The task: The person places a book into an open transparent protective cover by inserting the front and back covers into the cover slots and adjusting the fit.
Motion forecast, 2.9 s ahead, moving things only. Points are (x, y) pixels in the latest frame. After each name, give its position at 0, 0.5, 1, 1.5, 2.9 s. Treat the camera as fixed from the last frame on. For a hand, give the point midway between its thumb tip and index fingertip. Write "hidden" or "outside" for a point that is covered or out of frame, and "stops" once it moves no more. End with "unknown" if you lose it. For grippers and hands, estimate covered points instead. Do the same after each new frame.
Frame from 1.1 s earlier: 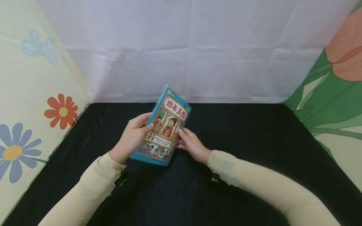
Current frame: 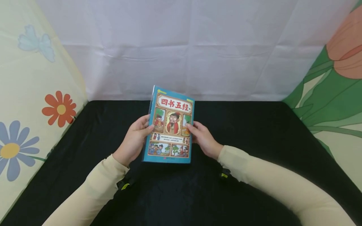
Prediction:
blue illustrated book in clear cover: (170, 127) (175, 128) (181, 131) (184, 133) (186, 140)
left hand: (162, 119) (166, 120) (170, 128) (173, 131) (176, 139)
right hand: (194, 123) (201, 122) (208, 123) (211, 124) (210, 136)

